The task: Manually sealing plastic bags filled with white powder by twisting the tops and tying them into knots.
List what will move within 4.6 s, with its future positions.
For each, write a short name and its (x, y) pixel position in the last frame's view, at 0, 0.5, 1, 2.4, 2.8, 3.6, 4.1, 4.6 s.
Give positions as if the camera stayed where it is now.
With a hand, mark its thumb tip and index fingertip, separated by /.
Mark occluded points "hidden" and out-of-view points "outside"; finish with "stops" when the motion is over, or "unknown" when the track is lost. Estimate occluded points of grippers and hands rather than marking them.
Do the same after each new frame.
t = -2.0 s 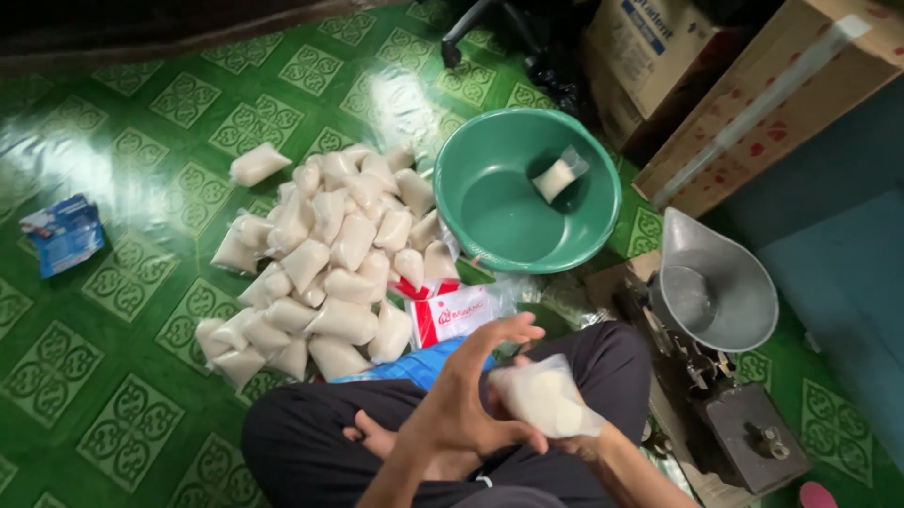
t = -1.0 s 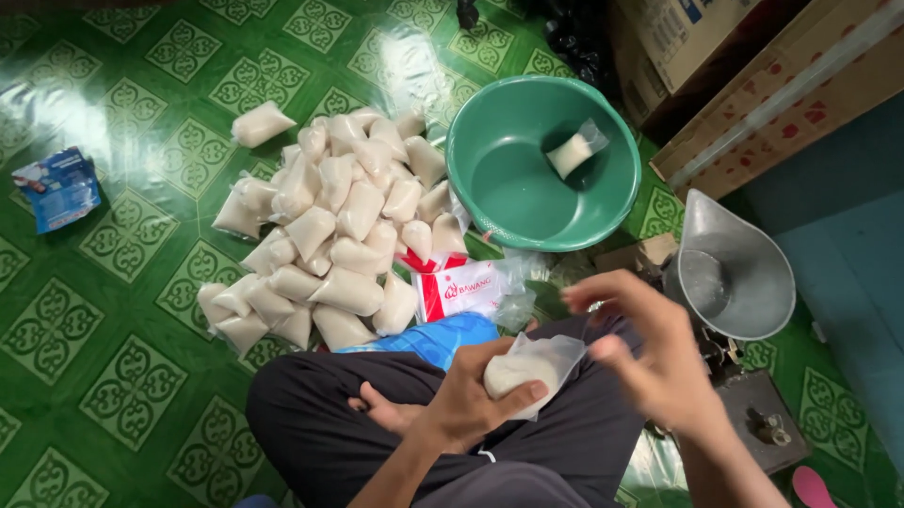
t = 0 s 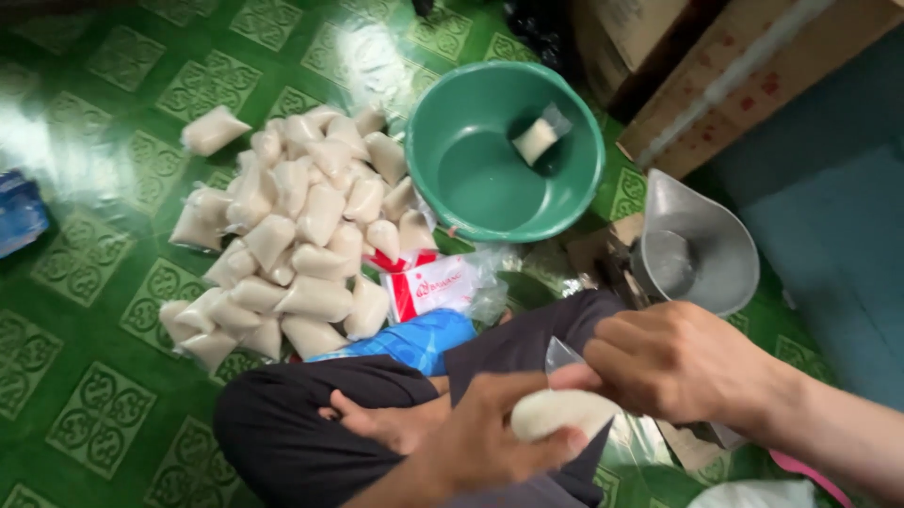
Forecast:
small plastic bag of white powder: (562, 411) (628, 335) (632, 327) (627, 336) (605, 338) (608, 343) (606, 352) (611, 359)
left hand: (571, 442)/(573, 414) (606, 327)/(614, 326) (622, 322)/(623, 314) (589, 323)/(591, 329) (591, 319)/(590, 329) (599, 322)/(589, 331) (586, 335)/(580, 341) (589, 340)/(584, 346)
right hand: (564, 365)/(623, 375) (623, 320)/(647, 337) (645, 337)/(654, 327) (620, 343)/(642, 306) (616, 331)/(623, 335) (630, 343)/(636, 336) (623, 347)/(628, 350) (625, 358)/(632, 360)

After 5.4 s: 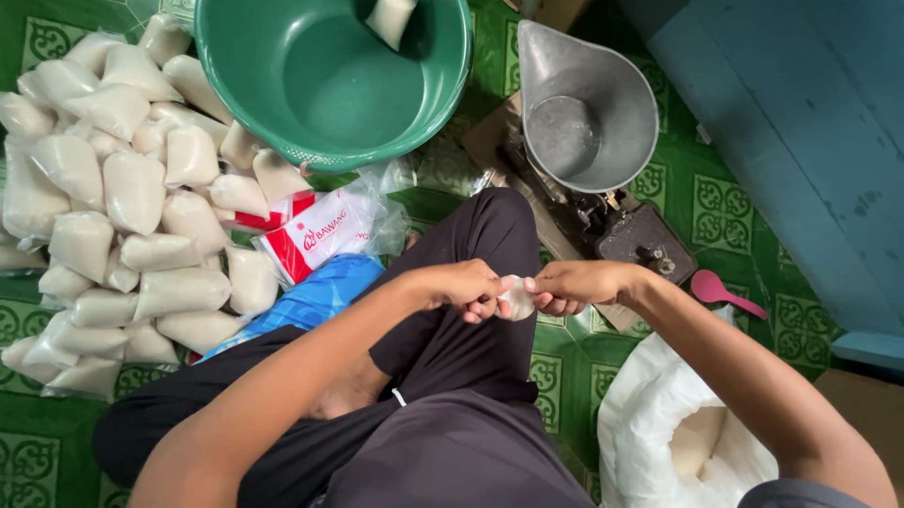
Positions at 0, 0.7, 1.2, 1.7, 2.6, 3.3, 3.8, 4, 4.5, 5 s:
small plastic bag of white powder: (516, 298) (498, 299) (501, 292) (561, 278) (768, 501) (543, 391) (526, 312) (508, 249) (694, 447) (523, 269)
left hand: (510, 281)/(504, 316) (500, 309)/(513, 334) (506, 301)/(503, 329) (561, 261)/(548, 267) (704, 483)/(700, 484) (543, 362)/(500, 355) (513, 317)/(500, 346) (509, 265)/(489, 285) (619, 423)/(600, 416) (509, 264)/(489, 281)
right hand: (523, 285)/(552, 297) (515, 303)/(518, 332) (524, 299)/(516, 323) (552, 299)/(522, 286) (711, 367)/(722, 361) (590, 334)/(604, 335) (548, 305)/(566, 332) (520, 261)/(518, 288) (531, 324)/(542, 316) (542, 268)/(563, 276)

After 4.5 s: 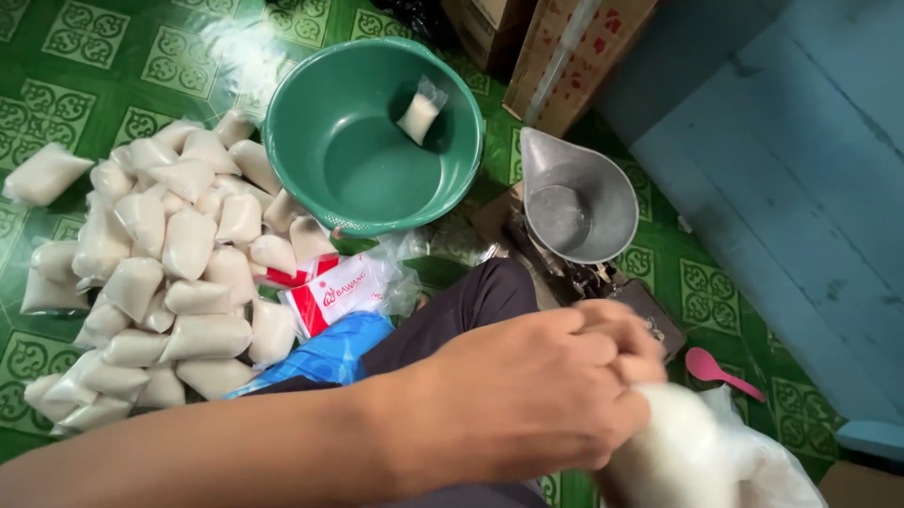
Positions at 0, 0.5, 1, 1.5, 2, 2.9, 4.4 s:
small plastic bag of white powder: (671, 449) (541, 312) (537, 320) (531, 326) stops
left hand: (606, 408)/(592, 404) (530, 307)/(511, 321) (530, 306)/(534, 326) (528, 320)/(535, 320) (537, 322)/(534, 318) (534, 318)/(518, 303) (530, 323)/(514, 321)
right hand: (545, 354)/(554, 346) (557, 311)/(575, 322) (562, 308)/(554, 327) (542, 330)/(538, 325) (540, 317)/(544, 310) (552, 314)/(540, 321) (548, 324)/(547, 325)

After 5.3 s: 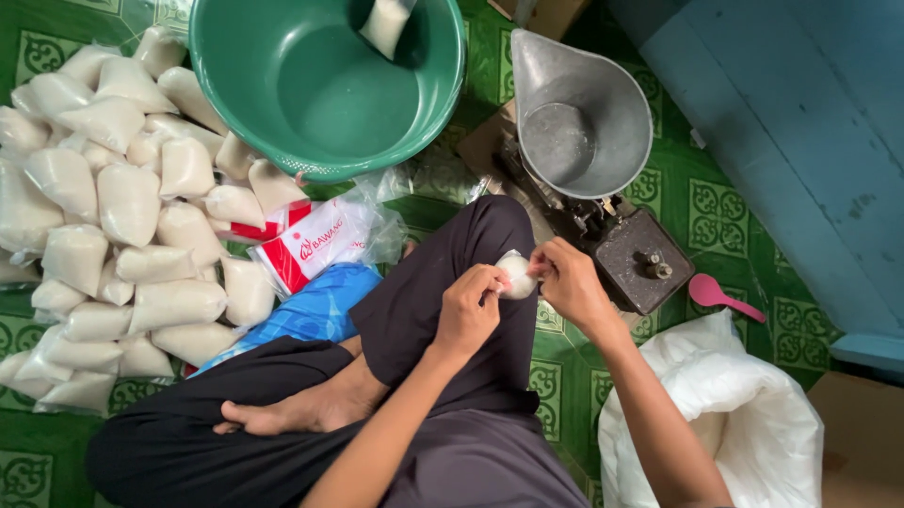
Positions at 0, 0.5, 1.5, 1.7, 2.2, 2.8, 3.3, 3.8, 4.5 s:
small plastic bag of white powder: (516, 275) (517, 273) (517, 276) (513, 277) (513, 265) (506, 266) (498, 269) (481, 292) (354, 480)
left hand: (499, 276)/(498, 297) (512, 266)/(499, 285) (516, 276)/(508, 243) (507, 274)/(499, 242) (511, 267)/(509, 254) (505, 269)/(500, 268) (486, 253)/(485, 256) (403, 295)/(405, 290) (345, 397)/(362, 386)
right hand: (535, 259)/(534, 271) (523, 251)/(526, 271) (520, 265)/(519, 263) (518, 266)/(518, 274) (516, 268)/(521, 275) (512, 266)/(517, 274) (508, 279)/(514, 279) (493, 303)/(500, 261) (373, 381)/(362, 405)

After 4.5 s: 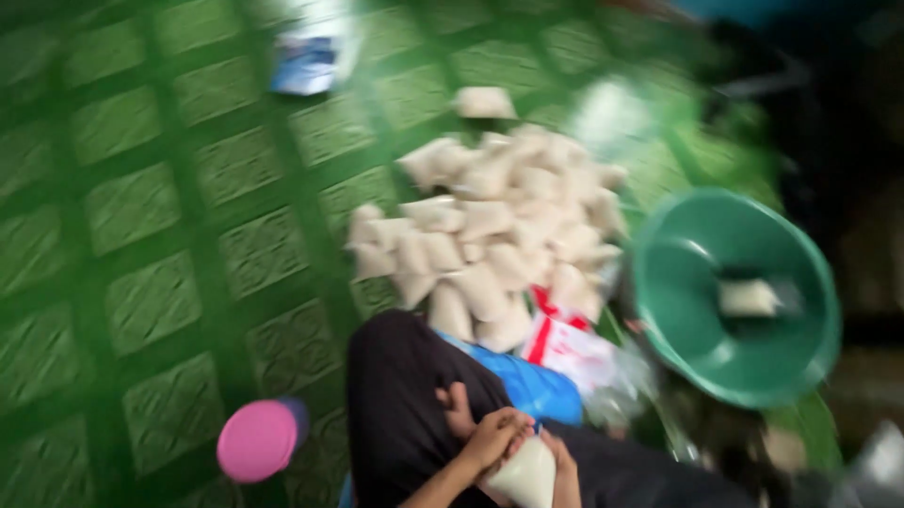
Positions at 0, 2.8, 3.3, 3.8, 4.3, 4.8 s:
small plastic bag of white powder: (523, 473) hidden hidden (441, 239) stops
small plastic bag of white powder: (751, 298) (733, 237) (742, 232) (634, 282) (483, 387) (494, 422)
right hand: (546, 431)/(520, 432) (772, 239)/(786, 233) (765, 228)/(763, 220) (697, 306)/(684, 277) (529, 425)/(509, 395) (537, 458)/(531, 438)

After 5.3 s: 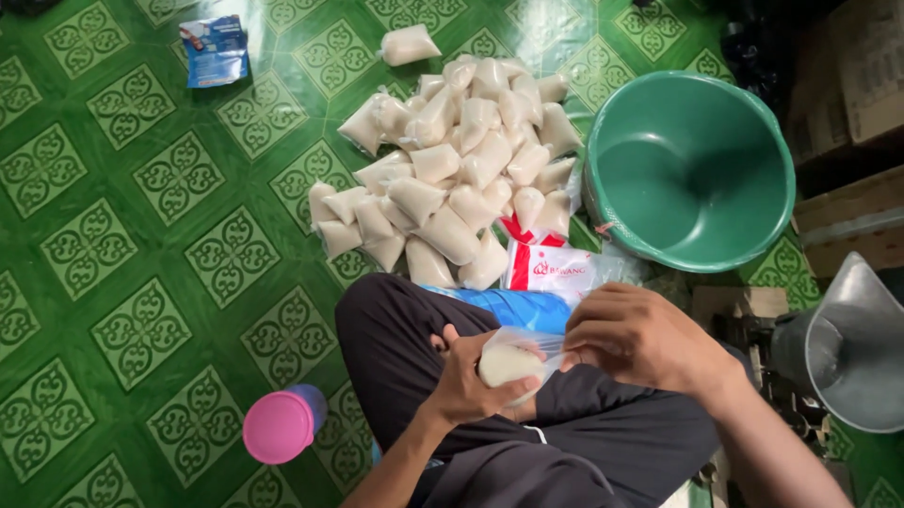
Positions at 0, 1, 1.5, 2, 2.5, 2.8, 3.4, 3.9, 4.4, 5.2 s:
small plastic bag of white powder: (511, 363) (530, 375) (552, 413) (535, 328) (553, 355) (534, 363) (520, 359) (511, 364) (535, 406) (499, 348)
left hand: (531, 385)/(535, 356) (560, 395)/(526, 351) (564, 440)/(554, 416) (562, 338)/(546, 321) (554, 410)/(534, 297) (548, 422)/(545, 336) (545, 386)/(536, 344) (545, 383)/(530, 367) (553, 433)/(547, 404) (528, 368)/(512, 347)
right hand: (570, 362)/(571, 350) (529, 322)/(567, 344) (558, 367)/(610, 366) (643, 313)/(595, 269) (552, 315)/(528, 299) (527, 320)/(507, 300) (563, 343)/(567, 341) (517, 333)/(540, 328) (538, 358)/(584, 353) (543, 335)/(535, 312)

